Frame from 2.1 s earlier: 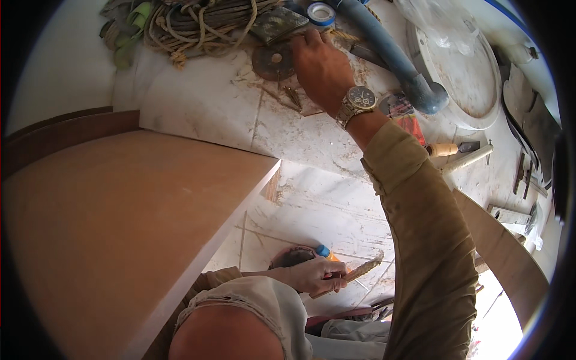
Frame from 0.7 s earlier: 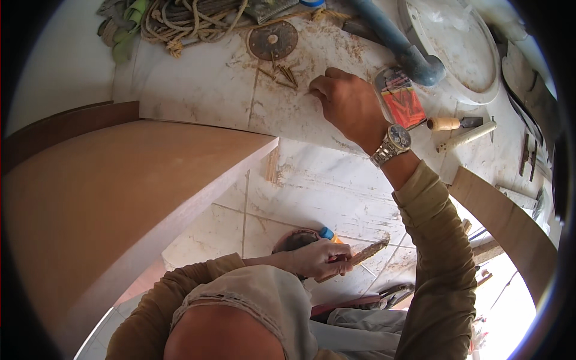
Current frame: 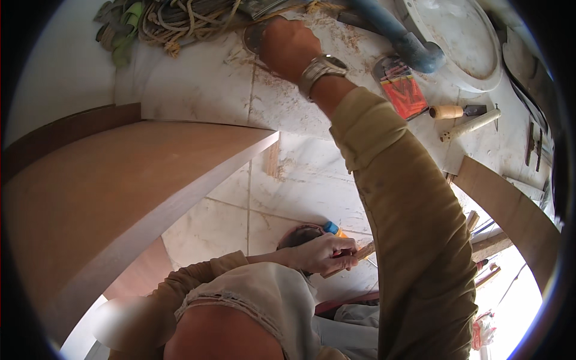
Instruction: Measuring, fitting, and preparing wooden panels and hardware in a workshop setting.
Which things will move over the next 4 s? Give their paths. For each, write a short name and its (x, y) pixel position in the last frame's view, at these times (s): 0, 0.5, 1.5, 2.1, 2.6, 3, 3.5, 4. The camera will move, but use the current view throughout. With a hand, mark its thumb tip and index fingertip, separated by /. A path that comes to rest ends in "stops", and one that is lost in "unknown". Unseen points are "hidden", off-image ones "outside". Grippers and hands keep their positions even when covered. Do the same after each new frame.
bunch of brass screws: (298, 63) (314, 57) (301, 29) hidden hidden hidden hidden (464, 165)
thin wooden stick: (359, 255) (364, 255) (362, 256) (360, 256) (354, 260) (352, 253) (350, 243) (346, 233)
left hand: (356, 264)/(353, 261) (355, 266)/(352, 264) (358, 266)/(351, 264) (356, 267)/(353, 264) (357, 266)/(349, 267) (356, 262)/(350, 262) (352, 263)/(349, 260) (346, 240)/(349, 238)
right hand: (262, 42)/(275, 41) (308, 18)/(292, 40) (277, 21)/(269, 31) (283, 62)/(290, 63) (283, 71)/(285, 73) (280, 79)/(283, 76) (286, 71)/(287, 74) (489, 153)/(470, 169)

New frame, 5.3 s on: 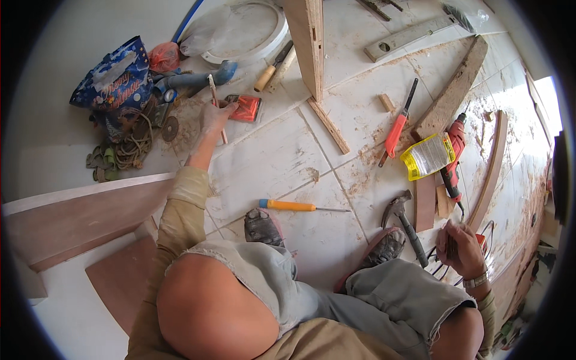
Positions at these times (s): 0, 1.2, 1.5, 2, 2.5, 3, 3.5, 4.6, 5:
thin wooden stick: (217, 104) (310, 208) (309, 218) (308, 233) (309, 230) (309, 226) (302, 220) (301, 231) (307, 222)
red blister pack of wall plugs and screws: (243, 108) (311, 219) (307, 229) (305, 241) (304, 239) (303, 236) (298, 232) (296, 247) (320, 242)
orange screwdriver with blue cap: (295, 206) (295, 206) (295, 206) (295, 206) (295, 206) (295, 206) (258, 202) (271, 202) (256, 232)
claw hammer with black handle: (407, 227) (407, 216) (406, 219) (415, 229) (415, 229) (415, 229) (415, 229) (405, 219) (412, 290)
yellow and silver plastic packet: (428, 156) (428, 156) (428, 156) (408, 156) (456, 31) (458, 5) stops
left hand: (237, 102)/(226, 106) (306, 230)/(305, 201) (295, 238)/(293, 218) (290, 238)/(296, 228) (289, 237)/(288, 227) (286, 229)/(289, 222) (284, 233)/(283, 221) (277, 236)/(283, 226) (290, 254)/(296, 242)
right hand: (454, 219)/(451, 242) (405, 212)/(412, 220) (396, 221)/(407, 226) (442, 138)/(448, 146) (500, 32)/(494, 36) (413, 94)/(412, 104) (388, 109)/(388, 115) (403, 220)/(406, 223) (407, 275)/(409, 280)

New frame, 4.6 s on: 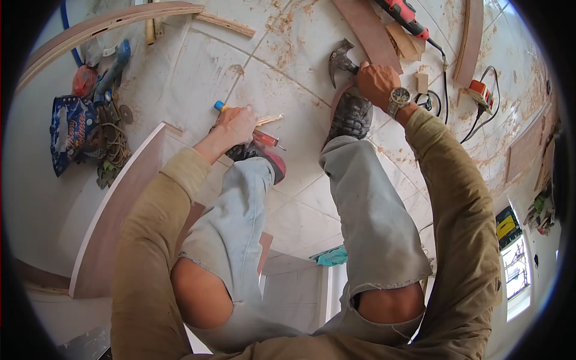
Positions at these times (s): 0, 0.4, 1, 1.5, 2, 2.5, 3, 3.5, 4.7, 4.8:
thin wooden stick: (265, 121) (244, 121) hidden hidden hidden hidden hidden hidden hidden hidden
orange screwdriver with blue cap: (227, 111) (208, 155) hidden hidden hidden hidden hidden hidden hidden hidden
claw hammer with black handle: (362, 73) (389, 155) (418, 306) (542, 213) hidden hidden hidden hidden hidden hidden
left hand: (245, 136)/(248, 125) (240, 156)/(247, 140) unknown
right hand: (364, 73)/(370, 76) (378, 138)/(388, 141) (409, 311)/(402, 314) (526, 270)/(519, 265) unknown

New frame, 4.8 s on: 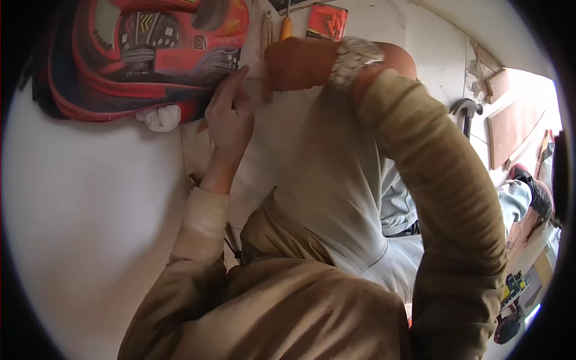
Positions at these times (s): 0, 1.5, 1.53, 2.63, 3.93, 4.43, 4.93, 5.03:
thin wooden stick: (267, 43) (275, 13) (277, 14) hidden hidden hidden hidden hidden
pink pencil: (269, 90) (343, 202) (312, 193) (260, 146) stops
red blister pack of wall plugs and screws: (327, 23) (327, 23) (327, 23) (371, 3) (503, 156) (504, 156) (501, 152) (500, 150)
left hand: (244, 87)/(248, 68) (270, 25)/(269, 12) (269, 26)/(270, 14) (360, 27)/outside (490, 136)/(495, 128) (499, 135)/(496, 128) (495, 88)/(495, 82) (502, 125)/(503, 115)
right hand: (273, 81)/(281, 67) (371, 231)/(371, 215) (335, 223)/(332, 208) (480, 176)/(475, 164) (520, 170)/(514, 148) (518, 168)/(511, 145) (514, 166)/(507, 146) (513, 163)/(507, 145)

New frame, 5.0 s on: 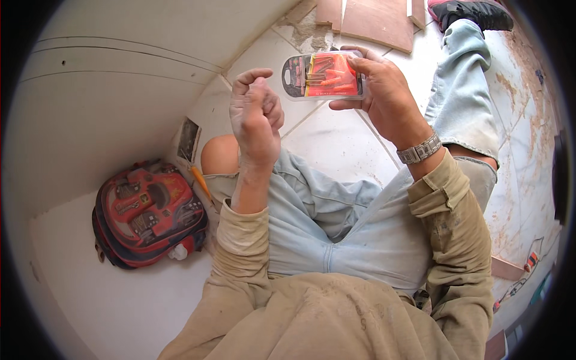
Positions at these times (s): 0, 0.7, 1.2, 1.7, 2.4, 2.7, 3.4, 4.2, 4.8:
red blister pack of wall plugs and screws: (324, 76) (333, 78) (323, 75) (326, 82) (319, 81) (320, 80) (310, 87) (322, 83) (323, 86)
left hand: (271, 82)/(270, 72) (309, 90)/(307, 79) (306, 88)/(297, 69) (299, 83)/(296, 68) (292, 77)/(291, 64) (291, 79)/(289, 63) (285, 76)/(277, 60) (288, 74)/(288, 78) (299, 86)/(301, 79)
right hand: (352, 54)/(337, 53) (350, 54)/(340, 52) (347, 52)/(336, 50) (347, 58)/(332, 53) (331, 63)/(333, 47) (334, 61)/(335, 47) (337, 69)/(326, 63) (342, 60)/(333, 62) (341, 61)/(332, 64)

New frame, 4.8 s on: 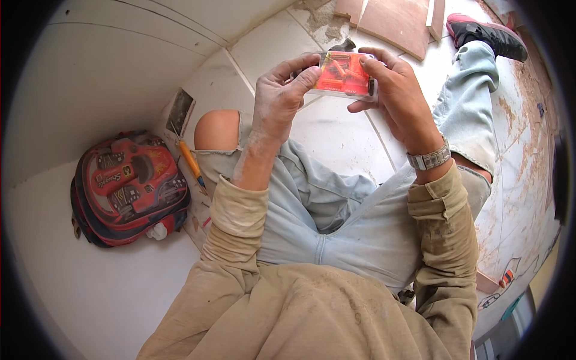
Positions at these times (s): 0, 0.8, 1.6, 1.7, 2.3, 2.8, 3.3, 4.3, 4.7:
red blister pack of wall plugs and screws: (339, 75) (349, 72) (329, 63) (321, 65) (323, 54) (321, 57) (313, 59) (311, 62) (315, 65)
orange wall plug: hidden hidden (275, 79) (275, 81) (278, 92) (283, 87) (288, 83) hidden hidden
orange wall plug: hidden hidden (311, 70) (288, 61) (280, 85) hidden hidden hidden hidden
left hand: (316, 70)/(318, 64) (324, 78)/(329, 72) (301, 61)/(297, 64) (275, 55)/(277, 61) (273, 59)/(281, 66) (300, 63)/(295, 49) (316, 73)/(287, 41) (319, 64)/(286, 44) (290, 49)/(284, 48)
right hand: (366, 54)/(352, 55) (372, 49)/(363, 50) (367, 54)/(351, 49) (362, 57)/(347, 51) (363, 63)/(351, 48) (356, 66)/(352, 54) (347, 70)/(345, 56) (339, 76)/(342, 59) (346, 74)/(342, 61)

